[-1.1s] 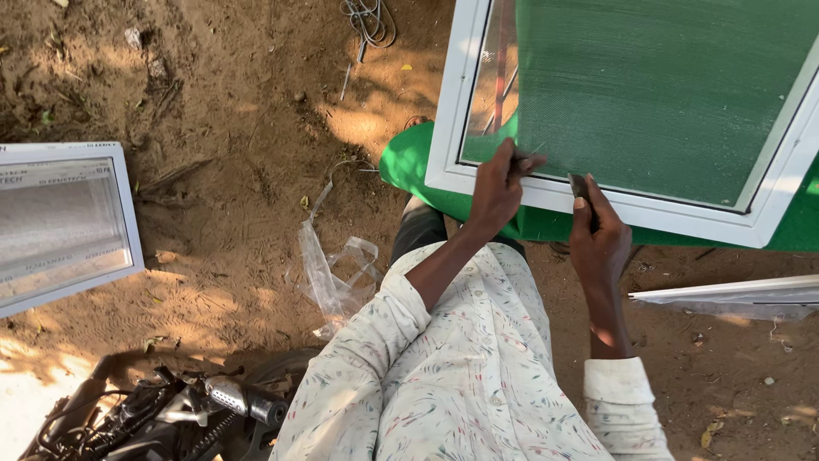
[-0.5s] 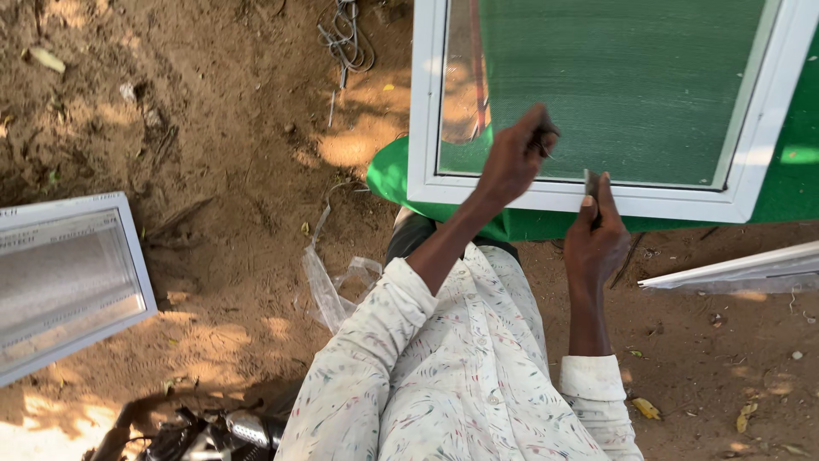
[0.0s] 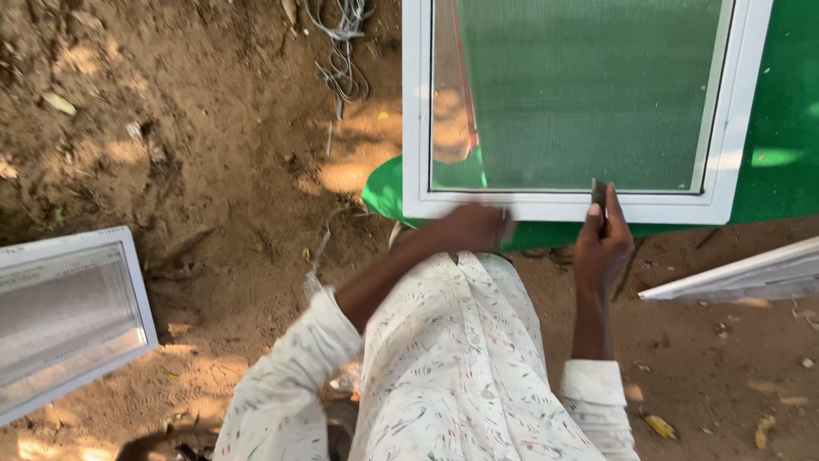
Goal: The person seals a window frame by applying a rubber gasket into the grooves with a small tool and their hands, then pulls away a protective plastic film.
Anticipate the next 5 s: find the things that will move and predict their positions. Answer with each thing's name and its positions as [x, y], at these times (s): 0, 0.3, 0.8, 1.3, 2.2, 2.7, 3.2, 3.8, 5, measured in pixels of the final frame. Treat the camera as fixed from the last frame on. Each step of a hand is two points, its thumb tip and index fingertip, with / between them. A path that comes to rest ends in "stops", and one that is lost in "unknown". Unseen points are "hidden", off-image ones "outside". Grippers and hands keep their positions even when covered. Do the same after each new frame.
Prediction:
small dark hand tool with metal blade: [599, 197] [615, 205] [589, 208] [574, 206] [604, 206] [478, 183] [441, 160] outside outside
left hand: [501, 226]/[503, 214] [547, 225]/[562, 194] [545, 198]/[543, 193] [539, 215]/[541, 199] [404, 212]/[394, 188] [405, 157]/[399, 134] [413, 89]/[409, 79] outside outside
right hand: [598, 208]/[613, 188] [611, 217]/[627, 197] [586, 220]/[603, 194] [579, 223]/[586, 193] [598, 217]/[606, 193] [471, 190]/[486, 170] [426, 165]/[445, 160] outside outside

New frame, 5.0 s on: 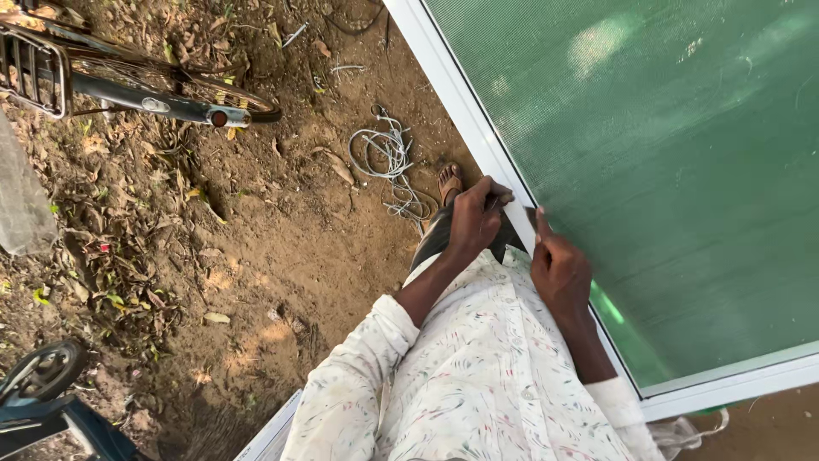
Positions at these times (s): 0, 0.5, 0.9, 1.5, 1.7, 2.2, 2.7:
small dark hand tool with metal blade: [534, 219] [541, 175] [529, 168] [509, 132] stops
left hand: [502, 197]/[502, 193] [490, 175]/[491, 172] [399, 182]/[386, 158] [482, 147]/[484, 124] [486, 135]/[485, 120] [483, 133]/[481, 119] [482, 121]/[483, 106]
right hand: [544, 240]/[546, 206] [545, 193]/[549, 162] [536, 185]/[538, 154] [520, 148]/[519, 115] [516, 150]/[515, 117] [510, 153]/[511, 118] [511, 163]/[513, 124]

